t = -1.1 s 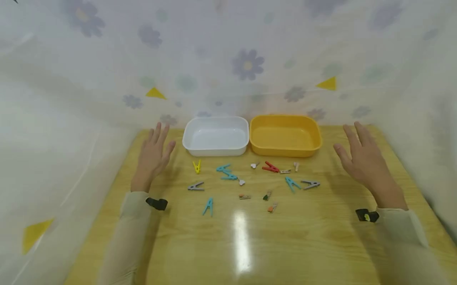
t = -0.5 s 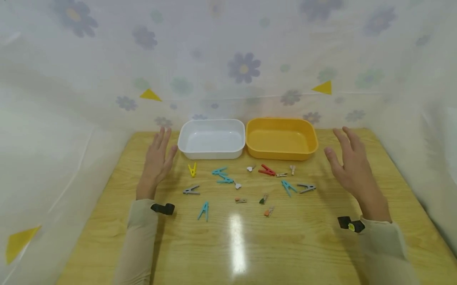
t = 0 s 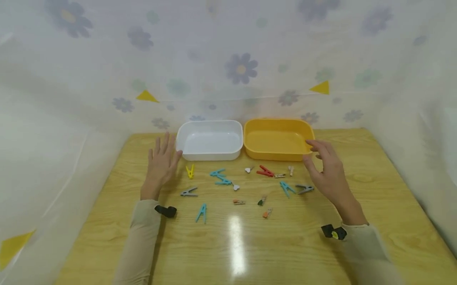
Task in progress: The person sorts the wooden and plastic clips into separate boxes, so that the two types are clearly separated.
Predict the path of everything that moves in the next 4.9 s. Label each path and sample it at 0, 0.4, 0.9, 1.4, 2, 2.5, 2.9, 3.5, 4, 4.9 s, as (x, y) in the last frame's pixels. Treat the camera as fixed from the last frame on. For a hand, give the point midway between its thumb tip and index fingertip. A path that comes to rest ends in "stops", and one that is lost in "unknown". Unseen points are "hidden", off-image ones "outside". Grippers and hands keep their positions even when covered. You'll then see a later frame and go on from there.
wooden clip with green heart: (261, 201) (261, 201) (261, 201) (261, 201) (261, 203) (259, 203) (259, 204) (258, 202) (258, 197) (255, 183)
right hand: (307, 149) (288, 160) (269, 182) (265, 194) (264, 199) (265, 201) (266, 202) (265, 201) (265, 197) (262, 184)

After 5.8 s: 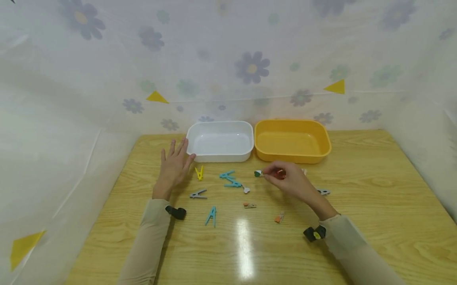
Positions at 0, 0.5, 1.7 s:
wooden clip with green heart: (259, 174) (252, 167) (238, 147)
right hand: (266, 177) (259, 169) (244, 149)

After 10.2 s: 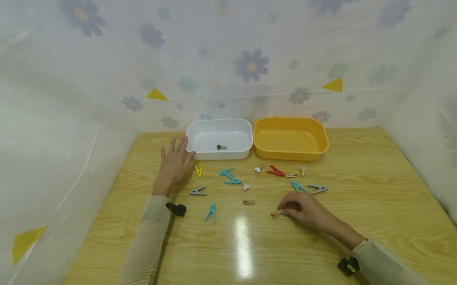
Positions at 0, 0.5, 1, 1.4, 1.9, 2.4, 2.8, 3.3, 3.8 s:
wooden clip with orange decoration: (276, 214) (276, 209) (274, 198) (271, 191) (264, 187) (256, 181) (252, 175) (247, 167) (241, 157)
right hand: (282, 212) (283, 207) (281, 198) (278, 191) (271, 186) (262, 181) (257, 175) (252, 167) (247, 156)

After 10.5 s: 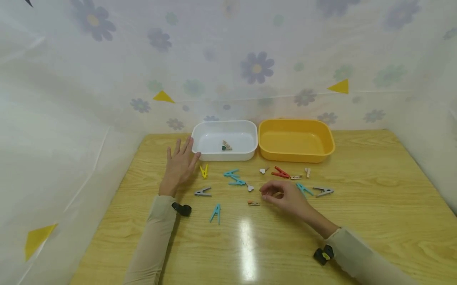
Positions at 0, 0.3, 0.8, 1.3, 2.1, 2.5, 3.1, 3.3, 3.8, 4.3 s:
wooden clip with orange tip: (253, 203) (253, 203) (253, 204) (254, 204) (253, 196) (251, 190) (249, 177) (247, 171) (246, 157) (243, 148)
right hand: (263, 195) (261, 199) (259, 204) (260, 205) (259, 198) (258, 192) (255, 178) (253, 174) (252, 159) (248, 149)

